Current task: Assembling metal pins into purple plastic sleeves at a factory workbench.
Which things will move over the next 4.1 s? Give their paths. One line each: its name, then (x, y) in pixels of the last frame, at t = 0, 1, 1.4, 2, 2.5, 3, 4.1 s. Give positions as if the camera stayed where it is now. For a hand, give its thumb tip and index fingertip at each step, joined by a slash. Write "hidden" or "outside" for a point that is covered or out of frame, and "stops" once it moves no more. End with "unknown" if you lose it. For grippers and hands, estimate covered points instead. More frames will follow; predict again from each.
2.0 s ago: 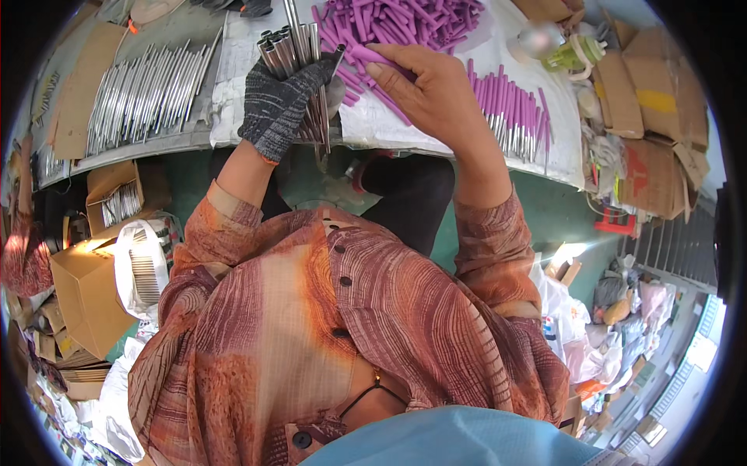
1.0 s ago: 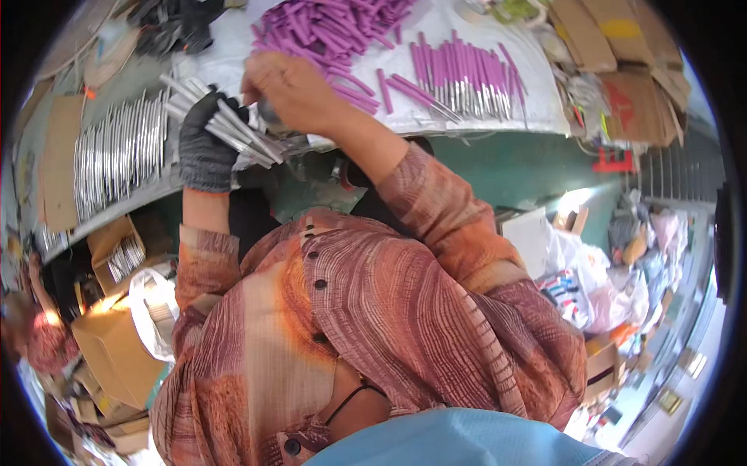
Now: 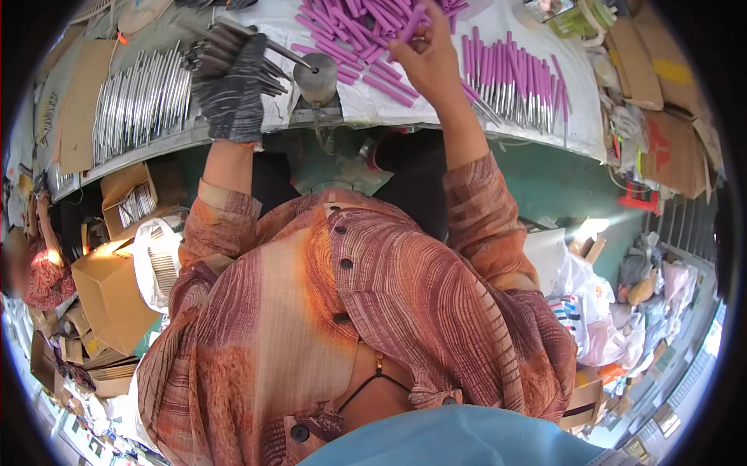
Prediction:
bundle of metal tubes: (231, 58) (282, 83) (253, 93) (232, 75) (272, 60) (273, 61) (257, 95)
purple plastic sleeve: (410, 28) (314, 43) hidden hidden hidden hidden hidden
purple plastic sleeve: (430, 80) (430, 80) (430, 80) (429, 71) (375, 27) outside hidden
left hand: (259, 42)/(244, 37) (271, 52)/(283, 48) (242, 61)/(243, 56) (242, 50)/(234, 43) (318, 57)/(301, 39) (314, 59)/(304, 41) (248, 63)/(255, 53)
right hand: (402, 37)/(406, 22) (309, 19)/(299, 37) outside (436, 81)/(441, 72) (432, 19)/(450, 7) outside (477, 4)/(492, 5)

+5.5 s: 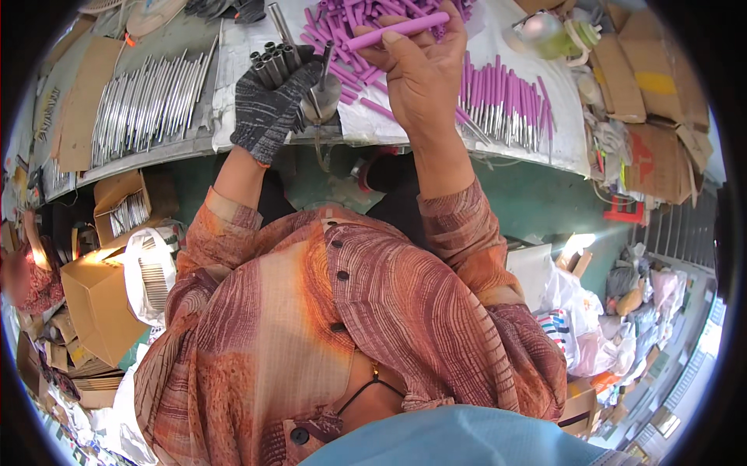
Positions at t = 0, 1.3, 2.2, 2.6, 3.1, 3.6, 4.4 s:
bundle of metal tubes: (278, 70) (285, 98) (258, 91) (288, 77) (289, 79) (287, 89) (287, 82)
purple plastic sleeve: (397, 30) (327, 62) (523, 100) (523, 100) (521, 152) (529, 118) hidden
purple plastic sleeve: hidden hidden hidden hidden (468, 114) (468, 114) (457, 70)
left hand: (313, 71)/(310, 60) (282, 65)/(296, 62) (272, 65)/(263, 60) (315, 76)/(306, 56) (314, 78)/(310, 73) (309, 79)/(307, 72) (316, 68)/(313, 59)
right hand: (396, 31)/(437, 3) (325, 30)/(310, 50) (386, 89)/(388, 84) (419, 103)/(435, 70) (486, 133)/(486, 129) (515, 130)/(514, 126) (457, 67)/(451, 60)

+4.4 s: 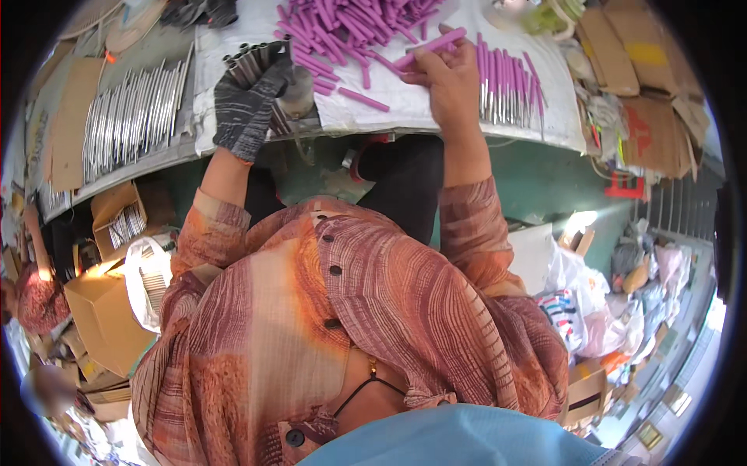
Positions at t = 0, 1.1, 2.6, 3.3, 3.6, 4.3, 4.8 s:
bundle of metal tubes: (257, 79) (258, 105) (253, 77) (259, 101) (245, 107) (213, 91) (263, 76)
purple plastic sleeve: (430, 48) (285, 47) hidden hidden hidden hidden hidden
purple plastic sleeve: (386, 64) (386, 64) (352, 13) (285, 56) hidden hidden hidden
purple plastic sleeve: hidden hidden hidden hidden hidden (362, 52) (358, 30)
left hand: (284, 62)/(281, 53) (245, 63)/(254, 64) (290, 73)/(287, 59) (257, 64)/(263, 60) (235, 71)/(237, 72) (218, 62)/(208, 53) (297, 74)/(288, 60)
right hand: (430, 45)/(425, 39) (279, 21)/(271, 30) (356, 8)/outside (274, 34)/(265, 44) (327, 3)/(324, 7) (377, 59)/(376, 51) (409, 24)/(414, 16)

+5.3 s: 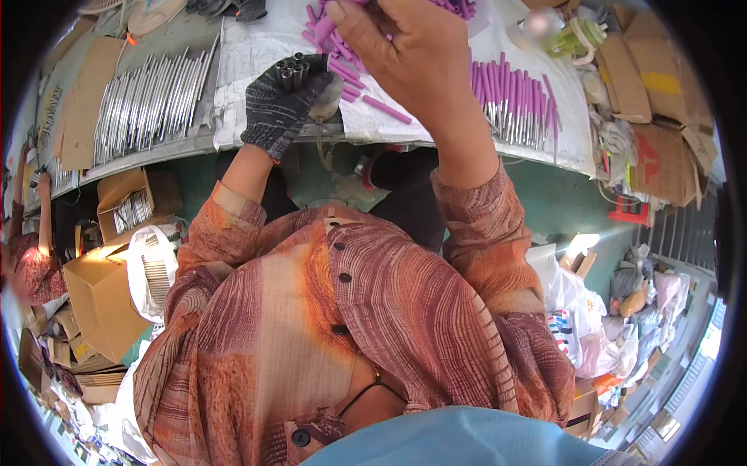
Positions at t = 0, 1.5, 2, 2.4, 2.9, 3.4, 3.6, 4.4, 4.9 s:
bundle of metal tubes: (294, 76) (252, 128) (255, 112) (242, 98) (291, 74) (291, 74) (277, 76) (238, 103) (228, 59)
purple plastic sleeve: (395, 80) (395, 80) (395, 80) (395, 79) (411, 48) (354, 18) (326, 43) (497, 74) hidden
bunch of purple-sleeved metal tubes: hidden (461, 100) (539, 108) hidden hidden hidden hidden hidden hidden
left hand: (325, 79)/(323, 65) (236, 91)/(239, 87) (235, 77)/(241, 73) (227, 63)/(228, 57) (325, 73)/(319, 57) (321, 76)/(322, 60) (313, 72)/(314, 59) (184, 75)/(206, 69) (253, 32)/(253, 37)
right hand: (350, 1)/outside (447, 96)/(457, 84) (525, 76)/(541, 78) (399, 87)/(412, 72) (445, 40)/(455, 32) (364, 8)/outside (319, 20)/(312, 22) (480, 63)/(489, 60) (416, 68)/(419, 57)

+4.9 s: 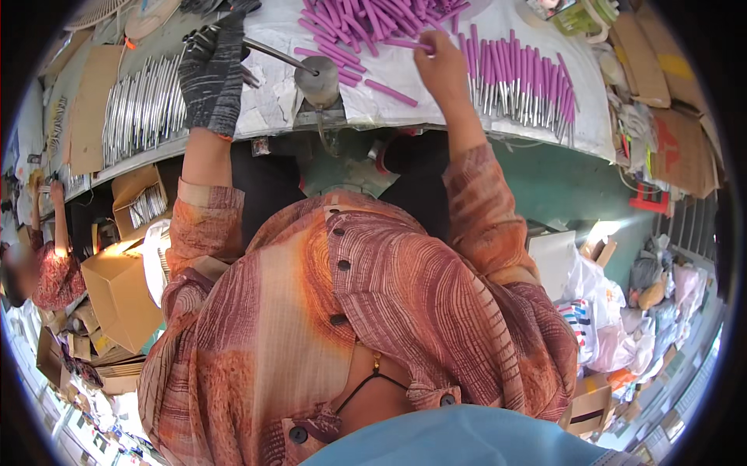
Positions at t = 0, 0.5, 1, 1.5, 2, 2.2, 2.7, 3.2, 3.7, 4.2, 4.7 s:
bundle of metal tubes: (217, 56) (283, 65) (283, 66) (256, 69) (233, 91) (225, 92) (264, 55) (289, 66) (271, 92) (250, 92) (239, 90)
purple plastic sleeve: (406, 44) (409, 45) outside (309, 44) (500, 58) (529, 68) hidden hidden hidden hidden hidden
purple plastic sleeve: (391, 93) (391, 93) (391, 93) (391, 93) (391, 93) (391, 93) (396, 39) outside (311, 46) (542, 66) hidden
left hand: (239, 27)/(240, 32) (310, 62)/(308, 44) (312, 60)/(316, 44) (278, 70)/(281, 61) (233, 67)/(240, 71) (212, 62)/(227, 59) (296, 50)/(295, 34) (316, 65)/(317, 48) (271, 57)/(291, 61) (229, 61)/(258, 56) (213, 59)/(246, 50)
right hand: (420, 49)/(423, 37) (407, 42)/(420, 24) outside (302, 13)/(290, 39) outside (512, 54)/(537, 56) (393, 32)/(389, 23) outside (299, 22)/(295, 42) (526, 37)/(542, 42) (326, 53)/(317, 39)

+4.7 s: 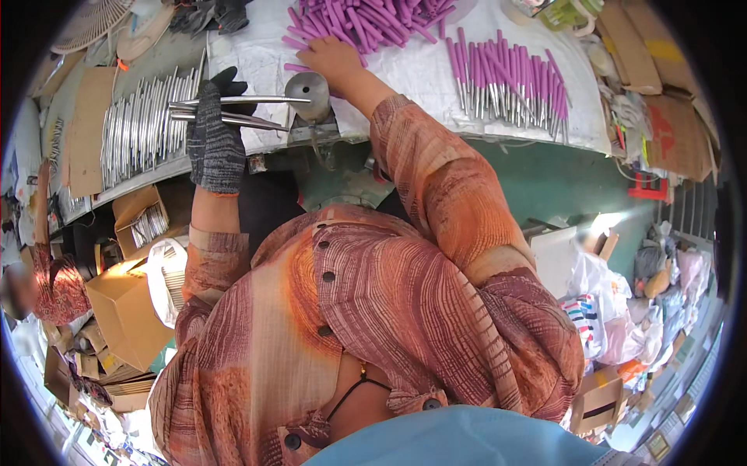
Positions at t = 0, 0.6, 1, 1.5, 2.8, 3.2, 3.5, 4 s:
bundle of metal tubes: (228, 113) (228, 121) (233, 117) (234, 111) (278, 83) (262, 83) (260, 112) (229, 119)
purple plastic sleeve: hidden hidden hidden hidden (339, 11) (272, 46) (289, 64) hidden
pile of purple plastic sleeves: (364, 23) (375, 6) (373, 19) (367, 49) (373, 39) stops
left hand: (200, 85)/(232, 73) (207, 95)/(232, 84) (206, 91)/(229, 80) (212, 82)/(233, 72) (297, 80)/(300, 62) (295, 83)/(301, 66) (260, 72)/(276, 68) (203, 84)/(235, 80)
right hand: (312, 68)/(302, 55) (353, 26)/(369, 0) (365, 43)/(372, 21) (374, 75)/(380, 45) (316, 15)/outside (266, 9)/outside (267, 45)/(261, 51) (413, 14)/outside

